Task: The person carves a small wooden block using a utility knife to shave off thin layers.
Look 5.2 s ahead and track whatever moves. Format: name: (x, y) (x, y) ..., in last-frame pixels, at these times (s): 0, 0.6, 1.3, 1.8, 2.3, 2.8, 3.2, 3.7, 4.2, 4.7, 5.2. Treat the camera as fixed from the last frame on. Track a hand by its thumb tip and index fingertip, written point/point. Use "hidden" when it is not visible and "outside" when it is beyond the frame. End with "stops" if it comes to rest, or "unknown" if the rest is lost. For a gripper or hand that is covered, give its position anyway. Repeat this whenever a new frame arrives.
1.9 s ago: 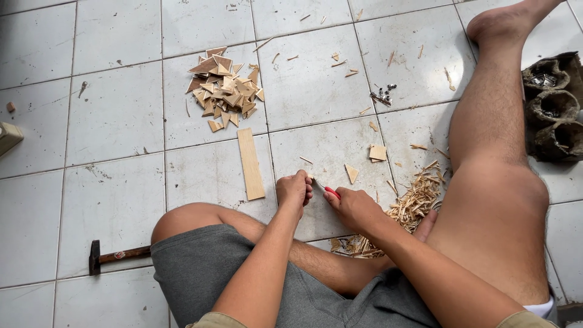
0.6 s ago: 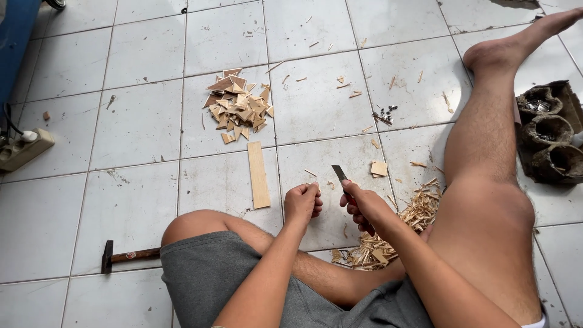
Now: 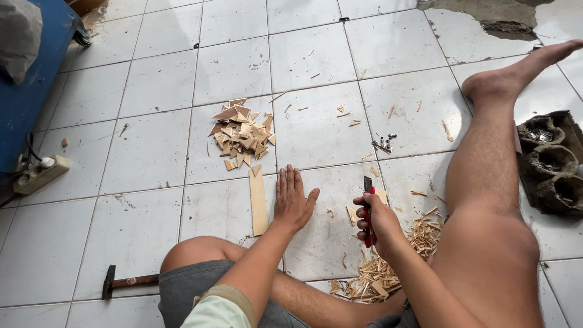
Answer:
red utility knife: (369, 199) (361, 204) (358, 204) (350, 211) (337, 219) (345, 214) (350, 208) (341, 211) (336, 233) (336, 234) (332, 233)
small wooden triangle: (352, 215) (343, 213) (334, 210) (325, 210) (320, 207) (324, 207) (328, 213) (324, 220) (318, 213) stops
left hand: (316, 188)/(297, 171) (351, 269)/(350, 243) (329, 219)/(328, 216) (320, 215)/(319, 209) (316, 212)/(316, 208) (317, 214)/(318, 209) (318, 213)/(323, 209) (320, 212)/(326, 223) (311, 210)/(318, 220) stops
right hand: (367, 196)/(355, 202) (355, 222)/(362, 216) (337, 208)/(342, 208) (337, 214)/(341, 214) (333, 225)/(342, 237) (340, 217)/(346, 231) (336, 212)/(341, 214) (326, 220)/(333, 220) (334, 234)/(342, 246) (333, 236)/(343, 247) (328, 236)/(337, 250)

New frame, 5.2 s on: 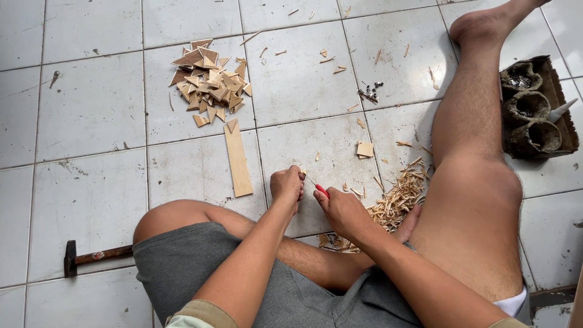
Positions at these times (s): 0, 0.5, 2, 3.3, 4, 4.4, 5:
red utility knife: (321, 190) (326, 180) (335, 162) (322, 181) (319, 185) (316, 180) (315, 184)
right hand: (318, 192)/(325, 206) (328, 175)/(319, 191) (332, 159)/(336, 153) (321, 185)/(327, 186) (317, 191)/(325, 196) (315, 183)/(323, 190) (313, 187)/(323, 194)

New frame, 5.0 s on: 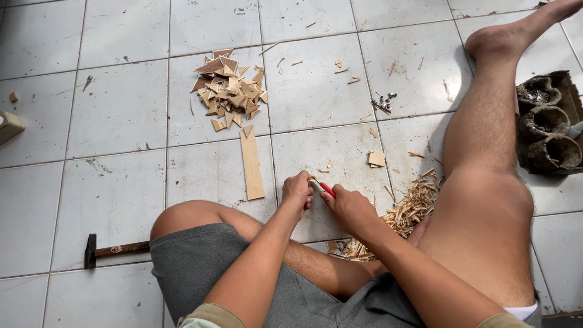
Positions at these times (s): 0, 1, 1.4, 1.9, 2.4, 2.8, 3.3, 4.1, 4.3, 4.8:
red utility knife: (326, 190) (370, 142) (370, 139) (384, 139) (406, 134) (383, 147) (371, 183) (348, 149) (343, 155) (325, 167)
long flat wooden strip: (252, 164) (252, 164) (271, 154) (273, 150) (258, 162) stops
small wooden triangle: (311, 178) (255, 132) hidden hidden hidden hidden hidden hidden hidden hidden
small square wooden piece: (376, 159) (376, 159) (376, 159) (375, 153) (386, 138) (374, 164) (357, 194) (324, 164) (322, 162) (318, 163)
left hand: (308, 175)/(306, 184) (264, 131)/(272, 144) (271, 171)/(257, 158) (272, 168)/(266, 152) (385, 187)/(358, 157) (308, 196)/(310, 175) (288, 215)/(289, 191) (304, 176)/(307, 166) (312, 177)/(319, 164) (316, 168)/(312, 170)
right hand: (325, 193)/(334, 200) (360, 146)/(351, 155) (361, 143)/(353, 152) (378, 158)/(387, 145) (380, 141)/(388, 148) (373, 176)/(382, 157) (354, 203)/(366, 192) (344, 148)/(338, 161) (339, 156)/(336, 166) (324, 175)/(333, 180)

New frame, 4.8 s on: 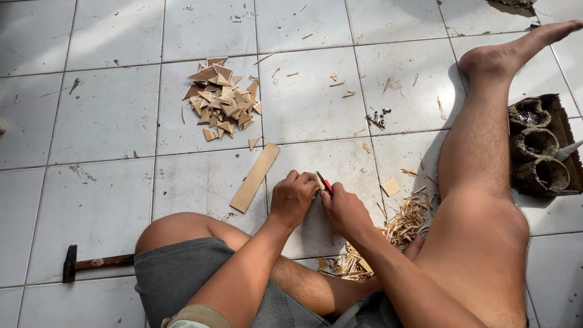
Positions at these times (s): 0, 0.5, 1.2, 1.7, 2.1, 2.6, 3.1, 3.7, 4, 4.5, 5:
red utility knife: (326, 185) (326, 186) (350, 196) (338, 192) (331, 190) (333, 197) (358, 192) (337, 190) (339, 187) (356, 186) (330, 204)
small square wooden piece: (319, 181) (322, 181) (318, 184) (325, 186) (326, 183) (325, 183) (324, 193) (322, 202) (325, 196) (323, 192) (315, 192)
left hand: (317, 186)/(313, 188) (316, 187)/(313, 187) (315, 187)/(314, 183) (317, 192)/(317, 191) (321, 190)/(318, 189) (317, 190)/(318, 189) (317, 187)/(320, 187) (320, 206)/(319, 202) (320, 201)/(320, 199) (319, 192)/(317, 188) (312, 194)/(312, 192)
right hand: (325, 194)/(333, 199) (324, 194)/(333, 200) (345, 202)/(349, 213) (334, 198)/(338, 203) (330, 196)/(337, 200) (330, 206)/(342, 214) (345, 206)/(351, 200) (328, 205)/(333, 202) (332, 198)/(335, 201) (341, 195)/(344, 196) (332, 214)/(336, 217)

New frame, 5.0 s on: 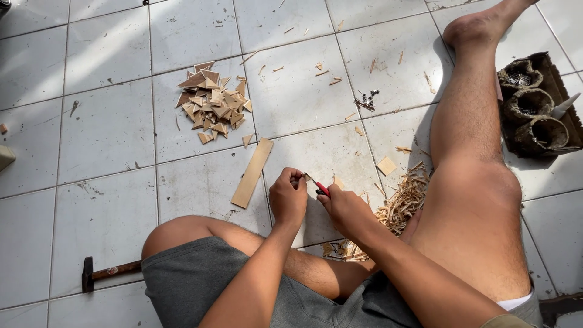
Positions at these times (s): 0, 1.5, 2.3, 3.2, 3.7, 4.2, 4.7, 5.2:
red utility knife: (321, 188) (342, 167) (321, 177) (326, 195) (324, 195) (320, 190) (333, 168) (333, 167)
small square wooden piece: (305, 178) (317, 181) (305, 183) stops
left hand: (303, 180)/(302, 178) (315, 184)/(317, 178) (302, 176)/(308, 187) (300, 182)/(305, 187) (300, 182)/(305, 187) (300, 182)/(305, 186) (303, 178)/(306, 189) (306, 184)/(307, 190)
right hand: (323, 197)/(329, 199) (329, 174)/(331, 184) (322, 178)/(322, 196) (322, 198)/(335, 209) (321, 197)/(332, 211) (319, 201)/(330, 211) (318, 175)/(328, 187) (315, 172)/(323, 187)

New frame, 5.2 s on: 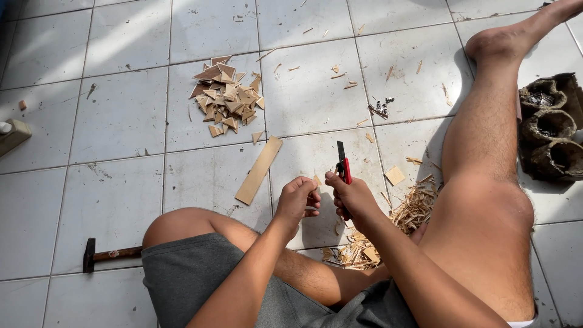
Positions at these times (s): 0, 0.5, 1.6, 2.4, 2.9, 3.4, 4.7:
red utility knife: (344, 169) (329, 187) (326, 200) (325, 202) (326, 197) (353, 170) (309, 132)
small square wooden piece: (316, 180) (308, 188) (304, 186) (305, 187) (307, 185) (334, 187) hidden
left hand: (315, 184)/(315, 190) (307, 184)/(301, 191) (302, 184)/(301, 190) (302, 186)/(301, 192) (302, 184)/(302, 191) (332, 187)/(333, 195) (285, 151)/(294, 158)
right hand: (325, 173)/(332, 189) (322, 189)/(325, 194) (324, 202)/(332, 208) (322, 202)/(329, 214) (324, 199)/(332, 210) (337, 184)/(340, 184) (294, 153)/(296, 152)

